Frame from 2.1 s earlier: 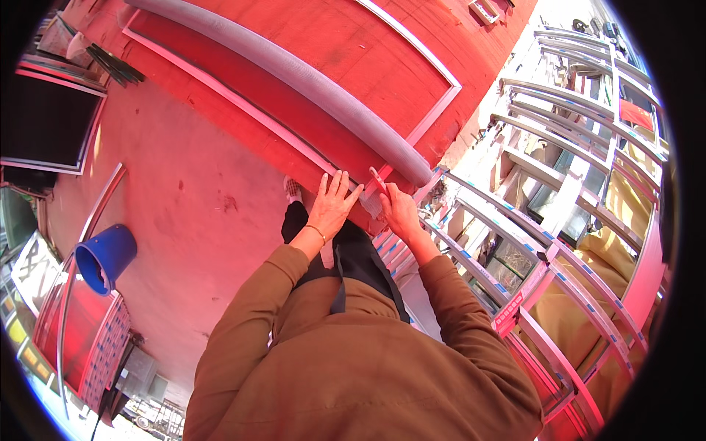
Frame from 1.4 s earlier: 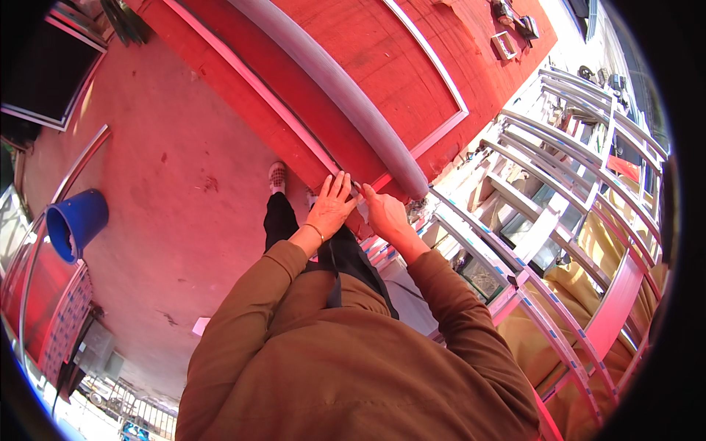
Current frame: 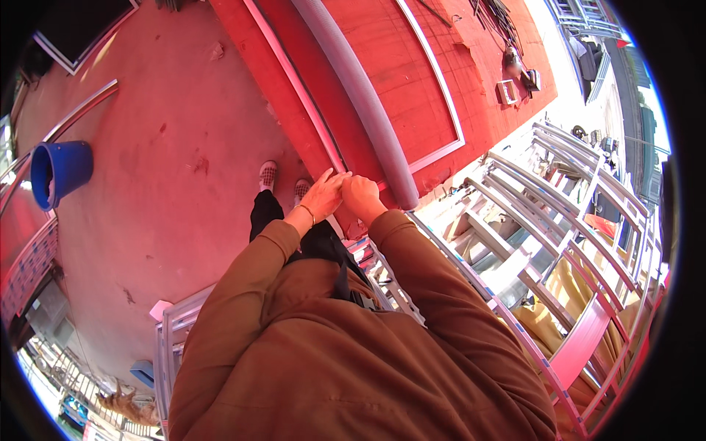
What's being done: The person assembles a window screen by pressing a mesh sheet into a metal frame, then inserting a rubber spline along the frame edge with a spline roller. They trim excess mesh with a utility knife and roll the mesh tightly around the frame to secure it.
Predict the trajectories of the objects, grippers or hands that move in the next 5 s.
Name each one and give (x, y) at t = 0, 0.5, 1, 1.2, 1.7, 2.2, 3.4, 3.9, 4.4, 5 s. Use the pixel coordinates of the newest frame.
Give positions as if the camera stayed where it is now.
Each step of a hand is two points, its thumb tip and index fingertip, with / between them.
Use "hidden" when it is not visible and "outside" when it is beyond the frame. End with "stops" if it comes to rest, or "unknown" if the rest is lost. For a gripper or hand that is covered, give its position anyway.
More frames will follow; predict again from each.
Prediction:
red-handled spline roller: (343, 179) (359, 195) (356, 163) (341, 147) (336, 144) (335, 145) (355, 186) (348, 169) (364, 193) (361, 196)
left hand: (341, 197)/(351, 182) (338, 191)/(349, 176) (320, 157)/(335, 142) (319, 162)/(335, 148) (323, 167)/(334, 150) (317, 154)/(323, 146) (317, 157)/(326, 146) (316, 155)/(325, 144) (341, 192)/(351, 182) (340, 194)/(351, 183)
right hand: (349, 191)/(351, 187) (363, 204)/(366, 197) (362, 174)/(363, 167) (349, 156)/(350, 151) (341, 151)/(344, 149) (344, 157)/(344, 152) (362, 195)/(364, 189) (354, 178)/(354, 173) (372, 206)/(371, 196) (365, 203)/(368, 200)

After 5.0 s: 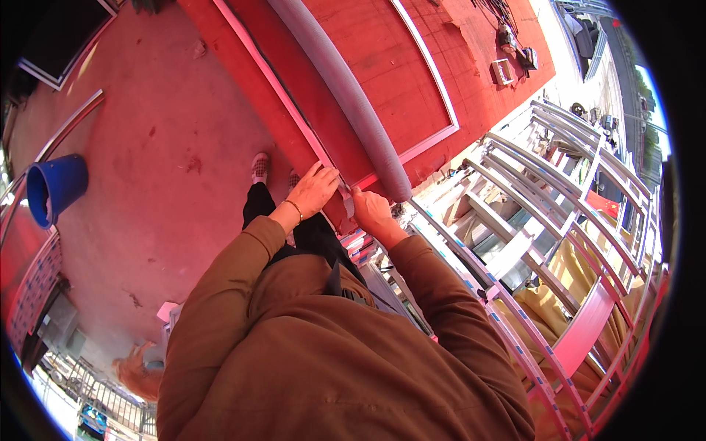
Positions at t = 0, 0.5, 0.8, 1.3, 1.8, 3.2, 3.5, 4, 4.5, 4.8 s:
red-handled spline roller: (350, 191) (351, 188) (328, 132) (293, 96) (293, 97) (300, 108) (300, 110) (290, 99) (313, 134) (302, 114)
left hand: (327, 191)/(339, 179) (310, 161)/(319, 143) (272, 116)/(284, 92) (274, 115)/(285, 100) (276, 114)/(286, 101) (277, 118)/(288, 102) (277, 119)/(287, 103) (275, 115)/(280, 99) stops
right hand: (355, 198)/(358, 194) (357, 195)/(354, 184) (332, 142)/(335, 127) (298, 105)/(301, 93) (299, 102)/(300, 93) (305, 115)/(309, 109) (309, 117)/(309, 115) (299, 106)/(302, 105) (324, 148)/(326, 146) (308, 122)/(310, 122)

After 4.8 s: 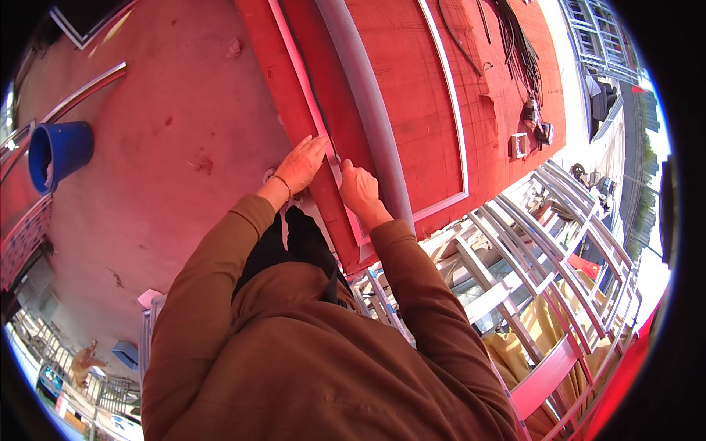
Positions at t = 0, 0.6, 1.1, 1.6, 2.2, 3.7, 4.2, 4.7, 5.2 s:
red-handled spline roller: (342, 163) (359, 212) (344, 150) (320, 102) (318, 103) (314, 92) (306, 90) (332, 107) (321, 115)
left hand: (313, 160)/(327, 142) (319, 164)/(336, 151) (289, 105)/(304, 87) (290, 96)/(301, 85) (292, 96)/(308, 84) (292, 108)/(308, 97) (292, 104)/(309, 94) (300, 131)/(319, 119) (301, 132)/(317, 121)
right hand: (346, 173)/(348, 172) (363, 216)/(366, 216) (341, 162)/(349, 162) (321, 113)/(330, 114) (320, 113)/(328, 113) (318, 97)/(326, 98) (310, 96)/(317, 95) (335, 117)/(342, 113) (326, 124)/(327, 111)

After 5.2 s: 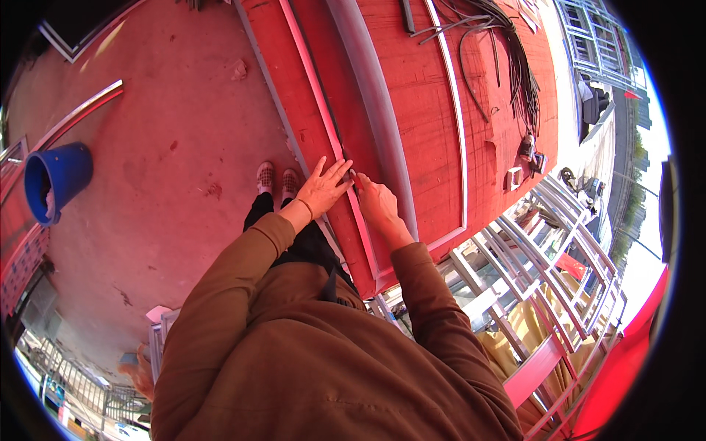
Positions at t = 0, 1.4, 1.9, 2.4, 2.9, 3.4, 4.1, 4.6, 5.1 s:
red-handled spline roller: (356, 180) (351, 163) (356, 184) (349, 159) (374, 227) (345, 136) (336, 83) (325, 77) (320, 74)
left hand: (336, 192)/(349, 180) (334, 182)/(345, 168) (334, 181)/(345, 168) (334, 185)/(342, 172) (332, 181)/(346, 169) (302, 99)/(314, 86) (298, 86)/(316, 74) stops
right hand: (361, 190)/(361, 175) (352, 174)/(356, 163) (363, 198)/(362, 187) (355, 175)/(355, 163) (377, 234)/(376, 230) (346, 147)/(351, 133) (336, 93)/(342, 77) (330, 85)/(330, 72) (327, 81)/(328, 80)

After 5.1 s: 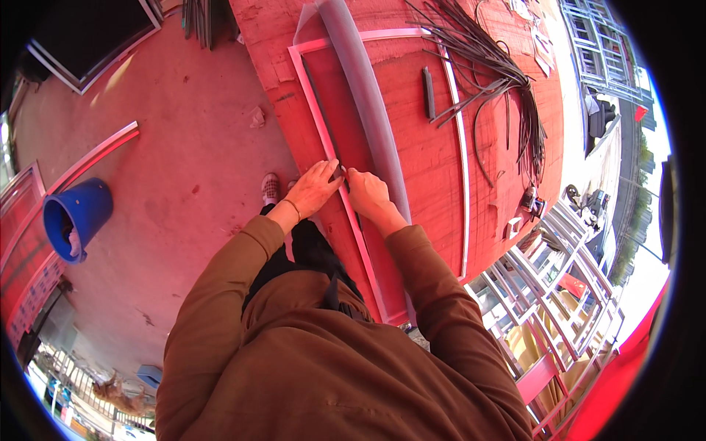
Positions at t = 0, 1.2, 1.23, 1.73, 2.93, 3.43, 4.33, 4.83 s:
red-handled spline roller: (345, 172) (357, 207) (357, 207) (356, 202) (347, 183) (370, 209) (359, 216) (348, 185)
left hand: (328, 187)/(341, 175) (339, 220)/(350, 209) (339, 220)/(350, 209) (338, 219)/(353, 208) (332, 214)/(345, 200) (339, 222)/(351, 207) (337, 216)/(346, 199) (335, 215)/(345, 198)
right hand: (353, 182)/(352, 177) (362, 217)/(363, 204) (362, 217)/(362, 204) (360, 212)/(363, 208) (353, 199)/(355, 185) (373, 218)/(375, 203) (367, 229)/(364, 216) (358, 204)/(357, 194)

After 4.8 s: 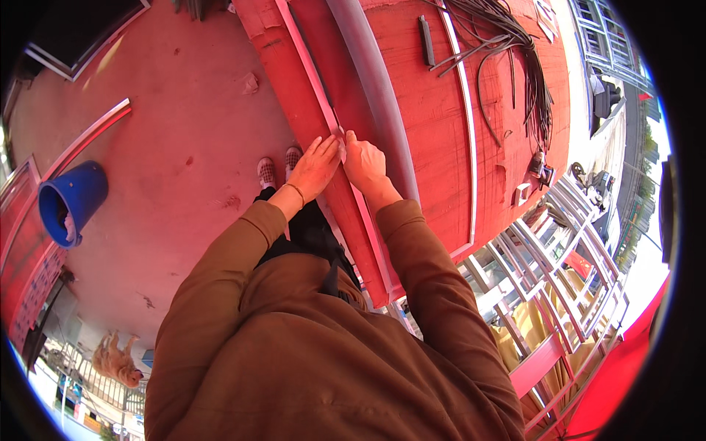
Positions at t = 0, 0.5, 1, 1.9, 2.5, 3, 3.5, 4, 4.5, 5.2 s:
red-handled spline roller: (343, 135) (365, 194) (361, 132) (323, 67) (317, 63) (343, 77) (334, 92) (328, 88) (325, 79) (314, 57)
left hand: (330, 167)/(341, 148) (325, 167)/(341, 147) (320, 153)/(337, 134) (296, 72)/(309, 57) (295, 70)/(307, 53) (302, 90)/(315, 72) (311, 105)/(325, 90) (312, 104)/(324, 89) (305, 100)/(314, 84) (296, 101)/(313, 81)
right hand: (355, 154)/(354, 144) (373, 210)/(371, 203) (362, 142)/(365, 126) (328, 78)/(331, 62) (325, 72)/(326, 71) (344, 85)/(348, 74) (339, 101)/(341, 88) (336, 96)/(339, 95) (334, 91)/(335, 86) (323, 74)/(325, 71)

